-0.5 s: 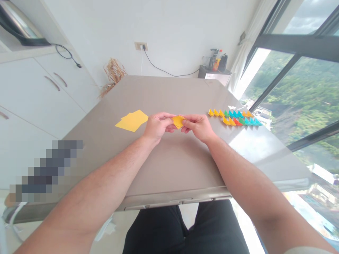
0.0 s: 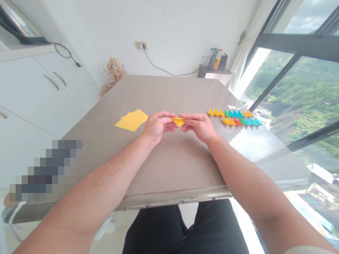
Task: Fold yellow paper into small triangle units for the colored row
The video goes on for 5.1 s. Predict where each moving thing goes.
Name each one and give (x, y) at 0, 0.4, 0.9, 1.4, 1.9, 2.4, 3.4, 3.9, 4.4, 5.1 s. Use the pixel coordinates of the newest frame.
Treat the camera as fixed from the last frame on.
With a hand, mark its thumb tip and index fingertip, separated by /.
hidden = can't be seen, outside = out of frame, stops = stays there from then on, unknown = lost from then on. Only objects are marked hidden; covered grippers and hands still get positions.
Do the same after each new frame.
right hand: (185, 122)/(179, 117) (185, 124)/(180, 121) (179, 120)/(180, 123) (178, 120)/(179, 121) (178, 121)/(180, 122) stops

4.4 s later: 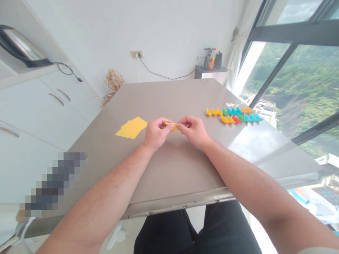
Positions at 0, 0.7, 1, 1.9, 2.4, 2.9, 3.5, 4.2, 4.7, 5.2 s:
left hand: (175, 124)/(173, 125) (175, 124)/(174, 125) (175, 123)/(174, 125) (173, 121)/(173, 125) (174, 124)/(173, 127) (174, 126)/(173, 128) (173, 126)/(173, 129) (170, 122)/(170, 125) (173, 119)/(173, 118) (178, 123)/(177, 120)
right hand: (177, 126)/(179, 128) (176, 126)/(178, 128) (177, 126)/(178, 128) (178, 126)/(179, 128) (177, 125)/(177, 128) (174, 128)/(175, 128) (176, 128)/(180, 136) (178, 128)/(177, 133) (178, 126)/(177, 126) (174, 128)/(176, 128)

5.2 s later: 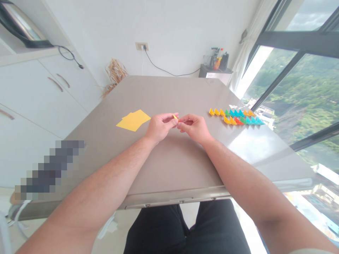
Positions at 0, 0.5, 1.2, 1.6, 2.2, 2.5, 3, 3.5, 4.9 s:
folded yellow paper: (175, 118) (176, 118) (178, 121) (177, 117) (176, 127) (178, 131) stops
left hand: (182, 119)/(180, 116) (181, 120)/(180, 118) (179, 122)/(180, 116) (176, 117)/(177, 114) (178, 124)/(175, 128) (176, 130)/(175, 130) (179, 132)/(176, 134) (177, 128)/(174, 132) (176, 130)/(173, 133)
right hand: (176, 124)/(179, 124) (177, 123)/(179, 123) (183, 122)/(181, 124) (180, 123)/(177, 120) (177, 131)/(179, 131) (180, 134)/(182, 131) (181, 133)/(184, 132) (181, 132)/(182, 133) (181, 133)/(181, 135)

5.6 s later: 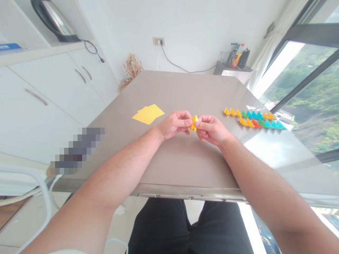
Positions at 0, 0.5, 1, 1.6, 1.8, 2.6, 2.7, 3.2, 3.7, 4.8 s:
folded yellow paper: (194, 123) (193, 119) (192, 119) (192, 117) stops
left hand: (195, 122)/(190, 124) (193, 119)/(189, 121) (193, 119)/(188, 118) (195, 116)/(188, 117) (195, 116)/(189, 117) (195, 118)/(193, 113) (195, 117)/(192, 113) (197, 120)/(194, 113) (197, 119)/(194, 112) (199, 119)/(197, 116)
right hand: (194, 123)/(198, 127) (193, 119)/(196, 124) (191, 118)/(193, 120) (191, 117)/(196, 119) (191, 117)/(196, 119) (191, 118)/(195, 120) (192, 118)/(196, 120) (193, 117)/(198, 120) (194, 115)/(194, 114) (193, 117)/(195, 116)

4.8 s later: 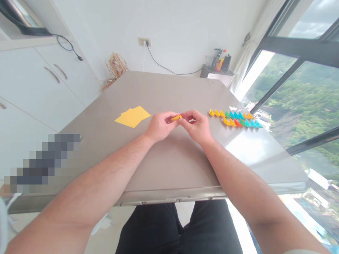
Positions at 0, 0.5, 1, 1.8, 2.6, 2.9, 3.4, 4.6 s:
left hand: (184, 121)/(183, 118) (184, 122)/(181, 122) (184, 122)/(181, 123) (184, 124)/(181, 123) (182, 127)/(180, 126) (182, 127)/(180, 125) (180, 118)/(177, 113) (179, 118)/(178, 117)
right hand: (179, 119)/(181, 118) (179, 119)/(181, 120) (179, 120)/(181, 121) (182, 120)/(181, 121) (182, 118)/(183, 121) (182, 118)/(184, 120) (177, 120)/(183, 126) (175, 121)/(186, 129)

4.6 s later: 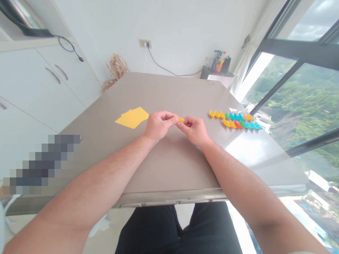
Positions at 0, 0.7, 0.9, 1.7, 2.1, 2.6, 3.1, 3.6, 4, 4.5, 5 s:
left hand: (179, 119)/(178, 119) (183, 120)/(179, 121) (185, 124)/(181, 126) (183, 125)/(179, 127) (179, 118)/(176, 121) (177, 115)/(175, 118) (176, 115)/(174, 118) (175, 117)/(172, 120) (177, 117)/(174, 119) (179, 118)/(175, 123) (177, 118)/(173, 121)
right hand: (175, 123)/(186, 130) (180, 119)/(182, 122) (180, 121)/(182, 122) (181, 120)/(184, 122) (181, 119)/(183, 122) (180, 121)/(182, 125) (179, 122)/(181, 125) (181, 121)/(183, 124) (181, 121)/(183, 126) stops

